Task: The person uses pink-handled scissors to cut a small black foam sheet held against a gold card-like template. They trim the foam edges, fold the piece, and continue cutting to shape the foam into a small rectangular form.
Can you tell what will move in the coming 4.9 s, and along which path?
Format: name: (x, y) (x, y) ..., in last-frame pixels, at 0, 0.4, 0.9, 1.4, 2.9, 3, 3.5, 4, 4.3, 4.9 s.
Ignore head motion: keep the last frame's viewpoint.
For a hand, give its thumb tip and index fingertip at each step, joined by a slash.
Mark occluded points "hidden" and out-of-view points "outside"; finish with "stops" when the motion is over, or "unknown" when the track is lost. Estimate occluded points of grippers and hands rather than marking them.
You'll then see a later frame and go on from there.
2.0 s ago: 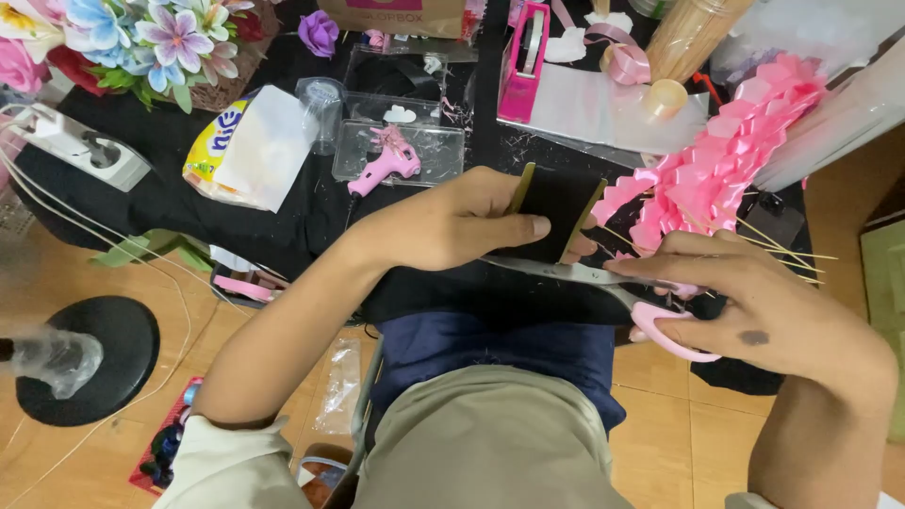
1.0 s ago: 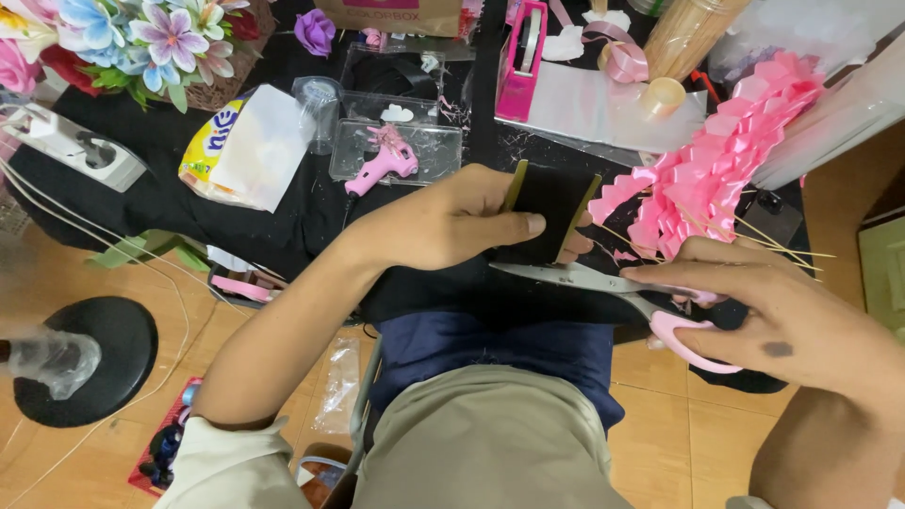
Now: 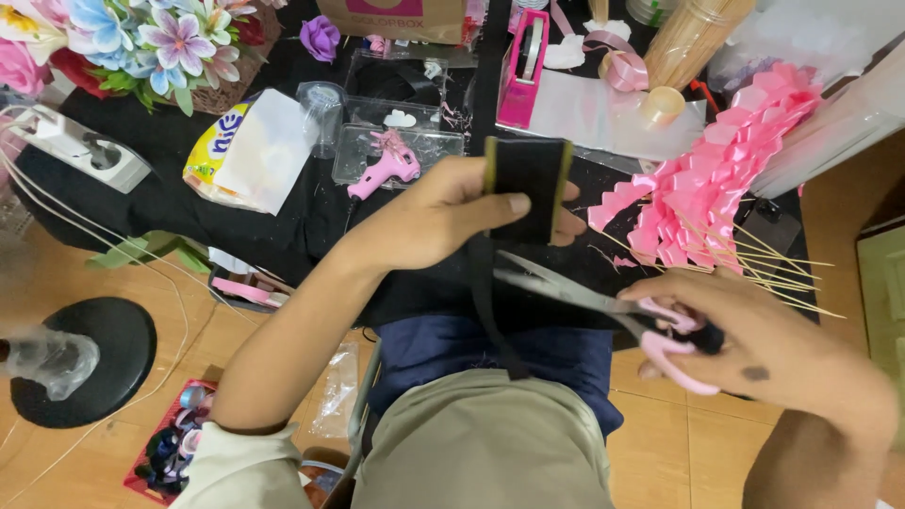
pink-handled scissors: (617, 308) (589, 367) (582, 352) (595, 344) (587, 348) (585, 351) (576, 354) (612, 368) (597, 360) (605, 348)
gold card: (526, 189) (470, 269) (481, 267) (499, 265) (509, 267) (510, 270) (510, 269) (513, 257) (521, 255) (527, 256)
small black foam sheet: (527, 185) (469, 264) (483, 265) (500, 264) (511, 270) (512, 274) (511, 271) (516, 260) (524, 258) (530, 258)
left hand: (529, 202)/(573, 197) (476, 277)/(508, 281) (489, 273)/(510, 299) (493, 278)/(523, 281) (528, 245)/(500, 289) (528, 253)/(500, 292) (533, 260)/(499, 293) (528, 245)/(498, 279) (534, 236)/(507, 278) (543, 232)/(514, 283)
right hand: (651, 347)/(624, 310) (627, 427)/(589, 393) (627, 404)/(582, 380) (654, 397)/(588, 366) (638, 381)/(565, 361) (628, 379)/(567, 368) (612, 389)/(557, 364) (667, 415)/(584, 386) (643, 398)/(571, 376) (645, 393)/(578, 364)

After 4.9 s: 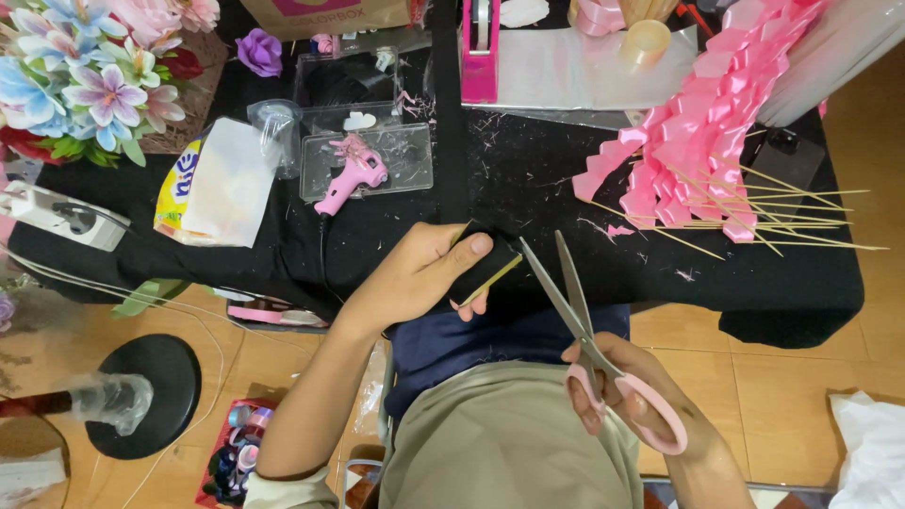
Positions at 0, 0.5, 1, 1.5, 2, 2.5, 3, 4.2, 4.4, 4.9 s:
pink-handled scissors: (588, 346) (590, 365) (603, 375) (592, 364) (607, 375) (593, 374) (600, 371) (591, 384) stops
gold card: (482, 264) (490, 259) (491, 276) (504, 277) (495, 281) (509, 286) (509, 283) (495, 288) (502, 286) (502, 299)
small black foam sheet: (485, 266) (493, 259) (494, 276) (507, 278) (498, 284) (512, 289) (512, 287) (501, 297) (507, 293) (509, 303)
left hand: (492, 237)/(475, 294) (495, 248)/(506, 269) (494, 270)/(495, 309) (510, 258)/(501, 315) (512, 265)/(475, 313) (528, 272)/(494, 319) (529, 273)/(492, 317) (521, 289)/(478, 312) (527, 285)/(482, 316) (528, 301)/(478, 319)
right hand: (631, 397)/(566, 364) (621, 424)/(564, 370) (675, 429)/(584, 397) (645, 406)/(571, 387) (676, 412)/(587, 396) (656, 415)/(574, 393) (662, 418)/(583, 383) (591, 433)/(573, 394) (637, 435)/(567, 395) (639, 431)/(558, 398)

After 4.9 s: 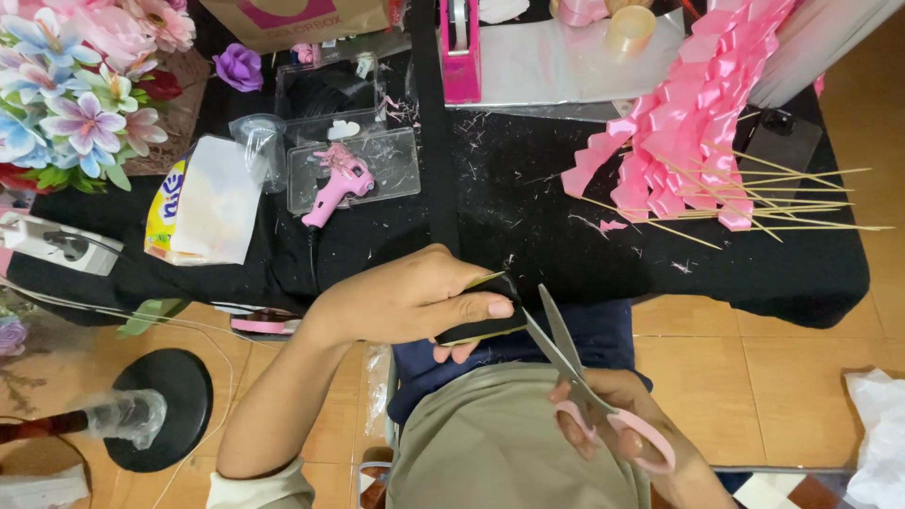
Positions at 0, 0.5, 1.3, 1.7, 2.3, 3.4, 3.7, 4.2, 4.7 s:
pink-handled scissors: (583, 390) (572, 387) (633, 369) (631, 277) (583, 254) (607, 213) (609, 212) (567, 217) (578, 185)
gold card: (482, 310) (492, 316) (492, 314) (515, 275) (510, 299) (523, 212) (536, 207) (522, 219) (432, 185)
small black foam sheet: (489, 314) (498, 322) (499, 317) (518, 277) (512, 296) (523, 210) (534, 206) (521, 213) (433, 186)
left hand: (508, 311)/(460, 331) (520, 324)/(478, 337) (512, 318)/(468, 334) (519, 259)/(519, 306) (533, 303)/(540, 292) (486, 247)/(510, 234) (471, 230)/(462, 189) (527, 264)/(507, 231) (416, 199)/(428, 214)
right hand: (633, 436)/(553, 403) (599, 437)/(552, 412) (622, 424)/(602, 386) (573, 317)/(600, 277) (546, 294)/(563, 248) (555, 227)/(576, 205) (566, 228)/(578, 204) (544, 228)/(534, 213) (528, 197)/(558, 171)

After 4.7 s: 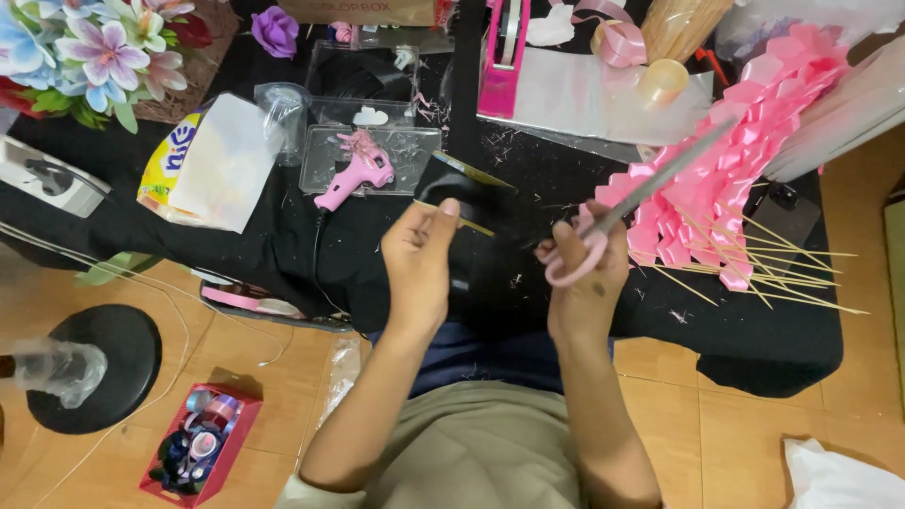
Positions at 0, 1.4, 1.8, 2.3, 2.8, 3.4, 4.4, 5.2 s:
pink-handled scissors: (608, 221) (546, 248) (542, 325) (549, 347) (544, 369) (572, 360) (576, 258) (551, 239)
gold card: (465, 192) (494, 258) (443, 240) (470, 255) (469, 264) (488, 302) (456, 223) (441, 220)
small black foam sheet: (465, 194) (494, 258) (443, 240) (470, 258) (464, 269) (489, 312) (456, 227) (492, 230)
left hand: (446, 204)/(455, 221) (484, 274)/(503, 258) (436, 242)/(462, 236) (454, 266)/(431, 296) (453, 267)/(483, 260) (474, 308)/(452, 327) (444, 224)/(458, 214) (439, 228)/(449, 213)
right hand: (558, 223)/(589, 202) (495, 287)/(528, 250) (565, 381)/(528, 341) (578, 399)/(536, 365) (588, 421)/(530, 402) (625, 389)/(543, 396) (572, 292)/(587, 266) (494, 234)/(495, 224)

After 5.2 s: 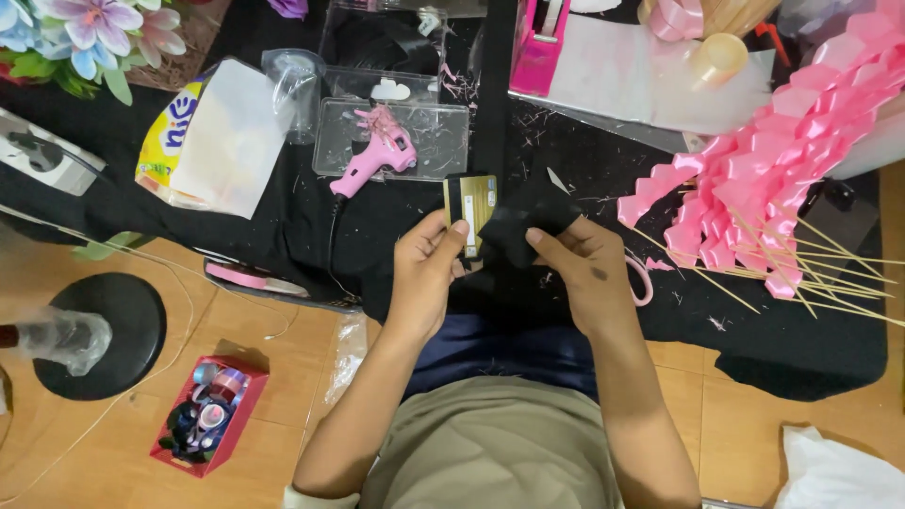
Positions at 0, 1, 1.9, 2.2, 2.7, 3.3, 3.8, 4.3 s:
gold card: (471, 213) (425, 211) (429, 228) (443, 230) (451, 227) (449, 227) (448, 231) (436, 230)
small black foam sheet: (526, 226) (578, 212) (496, 232) (501, 225) (497, 226) (494, 226) (480, 234) (521, 247)
left hand: (469, 223)/(480, 205) (442, 216)/(436, 201) (460, 240)/(437, 210) (477, 243)/(450, 207) (495, 246)/(465, 210) (498, 240)/(465, 208) (483, 232)/(462, 204) (431, 214)/(451, 191)
right hand: (528, 230)/(528, 218) (567, 231)/(568, 214) (503, 231)/(505, 231) (515, 234)/(519, 227) (515, 238)/(525, 223) (507, 238)/(517, 212) (474, 247)/(481, 233) (511, 261)/(511, 233)

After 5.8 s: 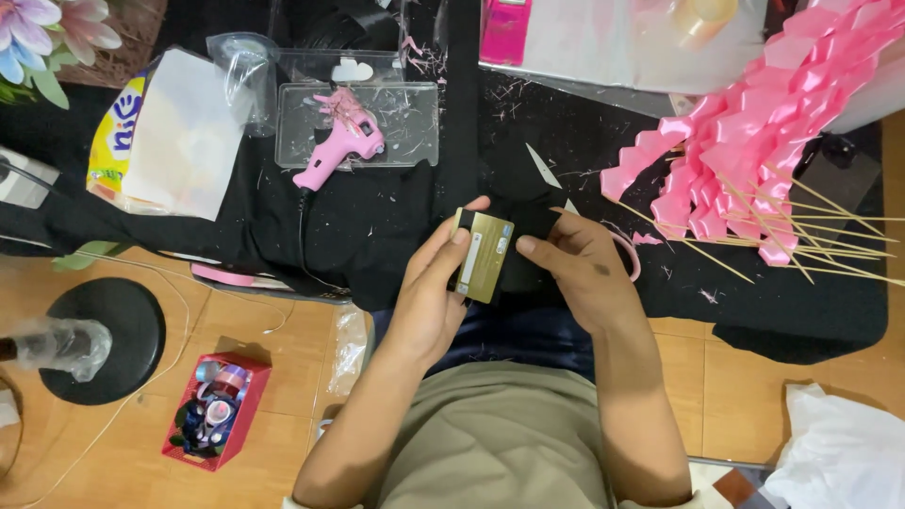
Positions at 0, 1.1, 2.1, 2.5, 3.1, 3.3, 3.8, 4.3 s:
pink-handled scissors: (591, 221) (591, 221) (591, 221) (591, 221) (591, 221) (591, 221) (589, 235) (659, 258)
gold card: (482, 256) (454, 243) (433, 110) stops
small black foam sheet: (529, 233) (512, 224) (522, 187) (459, 205) (474, 229) (473, 235) (454, 227) (445, 218)
left hand: (470, 234)/(485, 203) (435, 227)/(429, 204) (410, 76)/(392, 50) (465, 224)/(467, 229) (469, 236)/(469, 218) (471, 241)/(477, 224) (470, 231)/(473, 220) (448, 214)/(449, 194)
right hand: (510, 240)/(507, 222) (509, 239)/(510, 203) (540, 177)/(540, 176) (492, 216)/(485, 207) (507, 236)/(510, 223) (511, 237)/(513, 229) (589, 287)/(608, 234) (640, 323)/(655, 280)

